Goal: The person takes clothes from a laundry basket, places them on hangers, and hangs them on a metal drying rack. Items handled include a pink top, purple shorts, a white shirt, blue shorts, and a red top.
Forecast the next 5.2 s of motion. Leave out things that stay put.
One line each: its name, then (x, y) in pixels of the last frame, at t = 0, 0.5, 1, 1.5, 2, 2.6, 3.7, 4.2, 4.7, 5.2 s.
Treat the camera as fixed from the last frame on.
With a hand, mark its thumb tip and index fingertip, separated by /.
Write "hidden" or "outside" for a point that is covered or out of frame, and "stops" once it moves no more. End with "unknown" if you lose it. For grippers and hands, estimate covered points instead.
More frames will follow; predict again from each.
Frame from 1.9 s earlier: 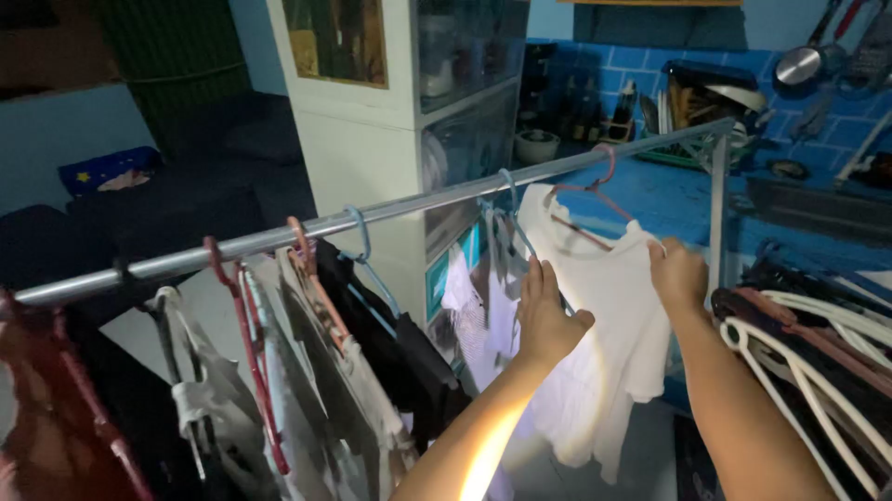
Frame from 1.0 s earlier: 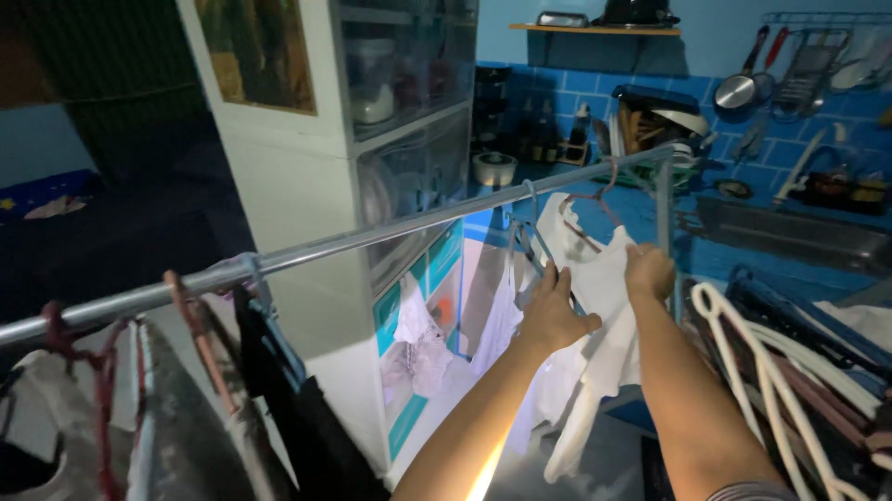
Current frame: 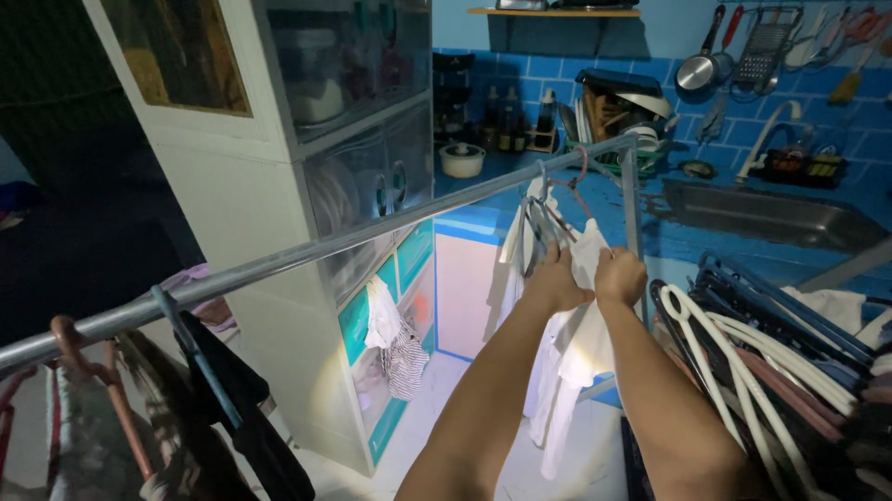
white shirt on dark pink hanger: (585, 292) (590, 296) (577, 351) stops
gray garment on blue hanger: (527, 278) (532, 283) (529, 298) stops
dark shirt on blue hanger: (244, 424) (244, 424) (259, 472) outside (423, 439) (521, 369) (534, 458) stops
beige T-shirt on pink hanger: (160, 431) (160, 431) (160, 431) (162, 493) (291, 462) (452, 369) (445, 397) (493, 454) stops
pale blue shorts on red hanger: (84, 438) (84, 438) (84, 438) (84, 438) (84, 438) (84, 438) (84, 438) (84, 438) outside outside
small white top on black hanger: outside outside outside outside outside outside outside outside outside (98, 495)
left hand: (592, 299)/(561, 246) (592, 308)/(560, 251) (205, 382)/(159, 343) (216, 495)/(133, 439) (373, 423)/(309, 354) (497, 350)/(443, 297) (399, 374)/(341, 312) outside outside outside
right hand: (606, 248)/(611, 252) (602, 255)/(613, 254) (381, 320)/(377, 290) (296, 442)/(319, 437) (461, 355)/(473, 363) (546, 296)/(556, 308) (509, 305)/(513, 281) outside outside/(120, 485) (310, 427)/(313, 395)

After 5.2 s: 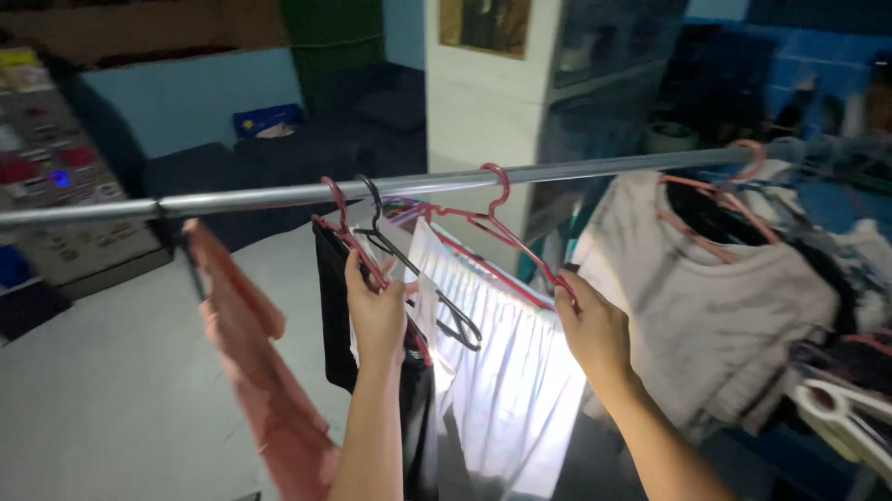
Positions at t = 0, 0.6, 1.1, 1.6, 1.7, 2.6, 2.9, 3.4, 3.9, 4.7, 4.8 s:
pale blue shorts on red hanger: (509, 369) (634, 352) (713, 363) (694, 366) stops
small white top on black hanger: (418, 292) (569, 288) (662, 270) (647, 245) (644, 245) (599, 258) (578, 227) stops
black drawstring shorts on red hanger: (376, 355) (523, 323) (607, 325) (580, 308) (583, 309) (541, 327) (524, 327) stops
salmon shirt on black hanger: (265, 369) (265, 369) (265, 369) (265, 369) (265, 369) (265, 369) (265, 369) (262, 398) (285, 361) (456, 361) (467, 350)
left hand: (399, 286)/(362, 250) (564, 249)/(527, 224) (660, 248)/(618, 217) (626, 239)/(604, 220) (620, 238)/(596, 219) (544, 233)/(515, 223) (354, 257)/(326, 242) (192, 289)/(195, 280) (323, 267)/(289, 242) (483, 247)/(444, 216) (496, 244)/(456, 213)
right hand: (560, 291)/(563, 272) (689, 267)/(693, 251) (725, 271)/(728, 249) (651, 280)/(660, 255) (648, 283)/(658, 269) (641, 280)/(652, 248) (540, 292)/(540, 258) (261, 336)/(279, 283) (339, 302)/(353, 306) (493, 287)/(508, 292) (503, 285)/(515, 289)

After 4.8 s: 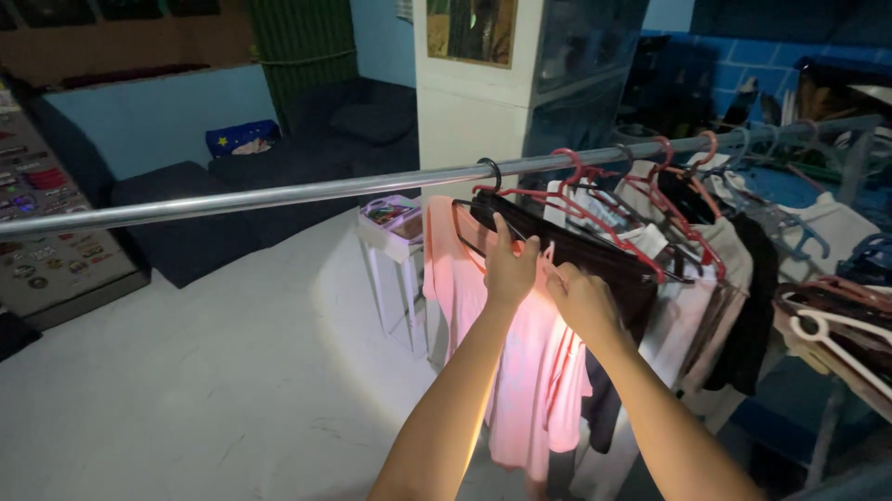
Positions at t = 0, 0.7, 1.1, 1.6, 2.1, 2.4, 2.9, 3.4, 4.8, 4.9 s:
salmon shirt on black hanger: (516, 341) (509, 325) (505, 312) stops
left hand: (538, 239)/(494, 212) (508, 278)/(473, 262) (548, 433)/(532, 399) outside outside outside unknown
right hand: (551, 275)/(560, 279) (569, 305)/(584, 275) (521, 429)/(510, 410) outside outside outside unknown

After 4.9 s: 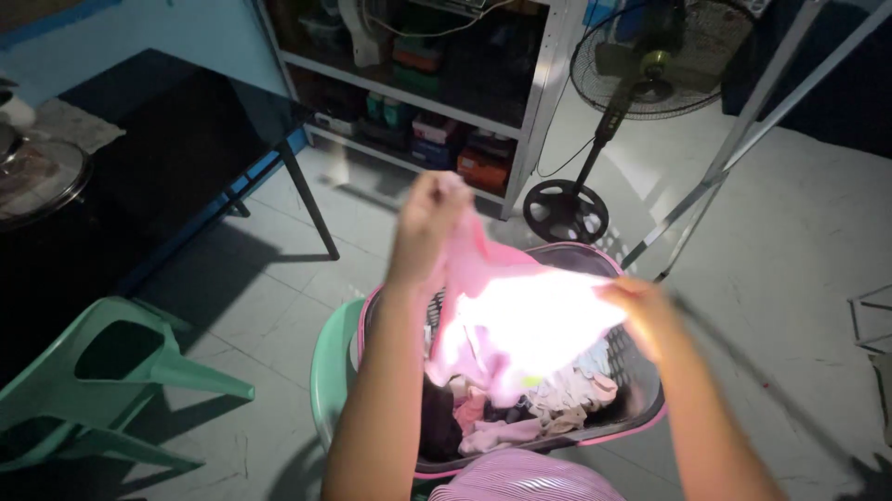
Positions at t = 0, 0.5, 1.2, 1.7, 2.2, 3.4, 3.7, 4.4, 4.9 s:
pink camisole: (516, 306) (558, 307) (531, 332) (561, 315) (624, 357) outside outside outside outside
left hand: (461, 189)/(455, 191) (497, 233)/(496, 224) (522, 395)/(521, 391) (566, 242)/(569, 242) (638, 282)/(633, 211) (815, 417)/(813, 407) outside outside outside
right hand: (600, 295)/(593, 296) (649, 263)/(653, 274) (579, 368)/(581, 364) (615, 314)/(611, 298) (687, 329)/(658, 312) outside outside outside outside

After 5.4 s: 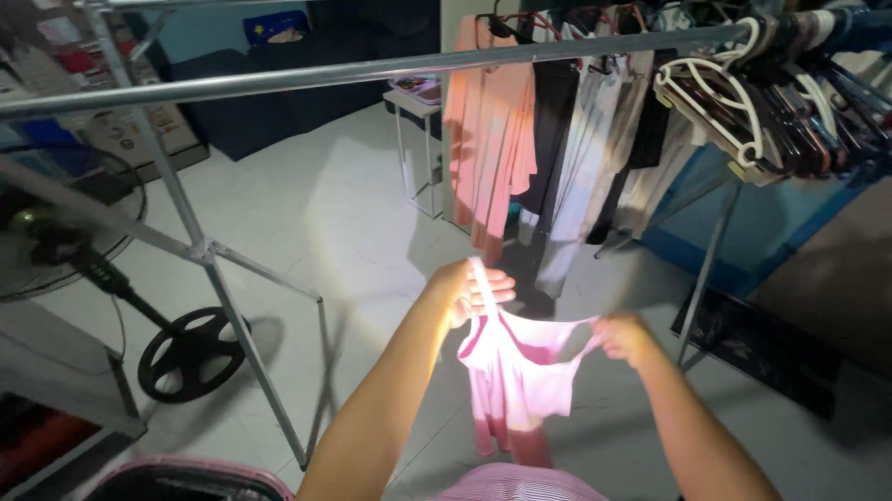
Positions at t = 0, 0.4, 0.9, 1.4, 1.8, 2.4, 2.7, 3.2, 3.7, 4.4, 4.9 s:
pink camisole: (523, 369) (554, 300) (618, 286) (703, 228) (725, 202) (698, 191) (704, 193) (741, 248) (769, 294) (708, 299) (662, 270)
black plastic hanger: hidden hidden hidden hidden hidden hidden (797, 70) (829, 127) (865, 206) (779, 237) (724, 198)
left hand: (475, 255)/(502, 277) (499, 235)/(515, 228) (601, 186)/(602, 167) (687, 141)/(687, 141) (710, 127)/(714, 126) (701, 128)/(706, 130) (711, 136)/(718, 139) (710, 190)/(713, 179) (712, 195)/(719, 202) (704, 225)/(705, 227) (648, 202)/(658, 192)
right hand: (593, 326)/(594, 328) (659, 262)/(643, 261) (725, 222)/(721, 205) (817, 166)/(817, 155) (781, 125)/(811, 101) (768, 115)/(773, 116) (783, 116)/(783, 119) (874, 218)/(873, 211) outside outside (763, 235)/(768, 224)

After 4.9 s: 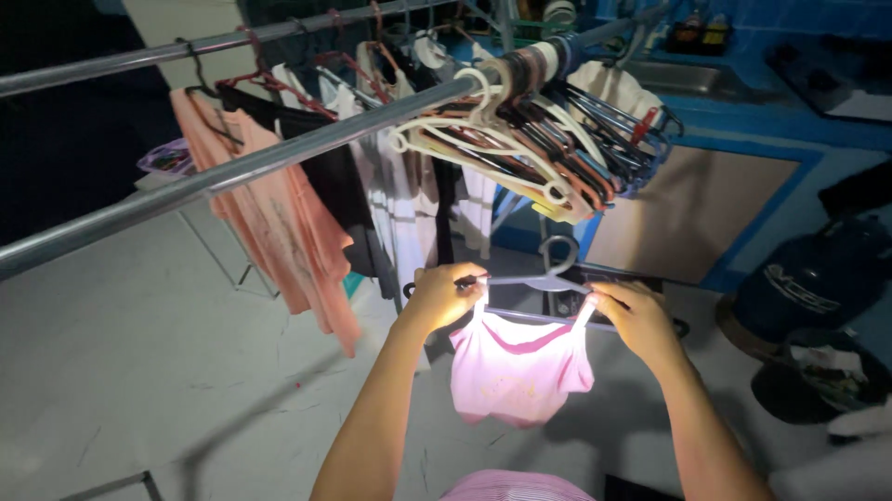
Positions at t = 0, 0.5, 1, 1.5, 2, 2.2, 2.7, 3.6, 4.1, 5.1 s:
pink camisole: (519, 369) (477, 347) (446, 352) (376, 306) (296, 286) (262, 257) (196, 191) (200, 206) (217, 217) hidden
black plastic hanger: (551, 289) (488, 270) (433, 260) (345, 239) (263, 202) (211, 165) (168, 104) (171, 116) (171, 116) hidden
left hand: (478, 293)/(483, 277) (421, 273)/(423, 267) (365, 271)/(353, 243) (434, 334)/(404, 300) (316, 306)/(303, 290) (280, 297)/(265, 281) (239, 208)/(212, 191) (275, 245)/(261, 234) (290, 334)/(266, 328) outside
right hand: (594, 299)/(593, 284) (589, 291)/(583, 279) (537, 279)/(533, 285) (447, 256)/(449, 265) (362, 222)/(369, 233) (320, 194)/(331, 203) (238, 132)/(256, 138) (255, 164)/(269, 141) (302, 330)/(301, 306) outside

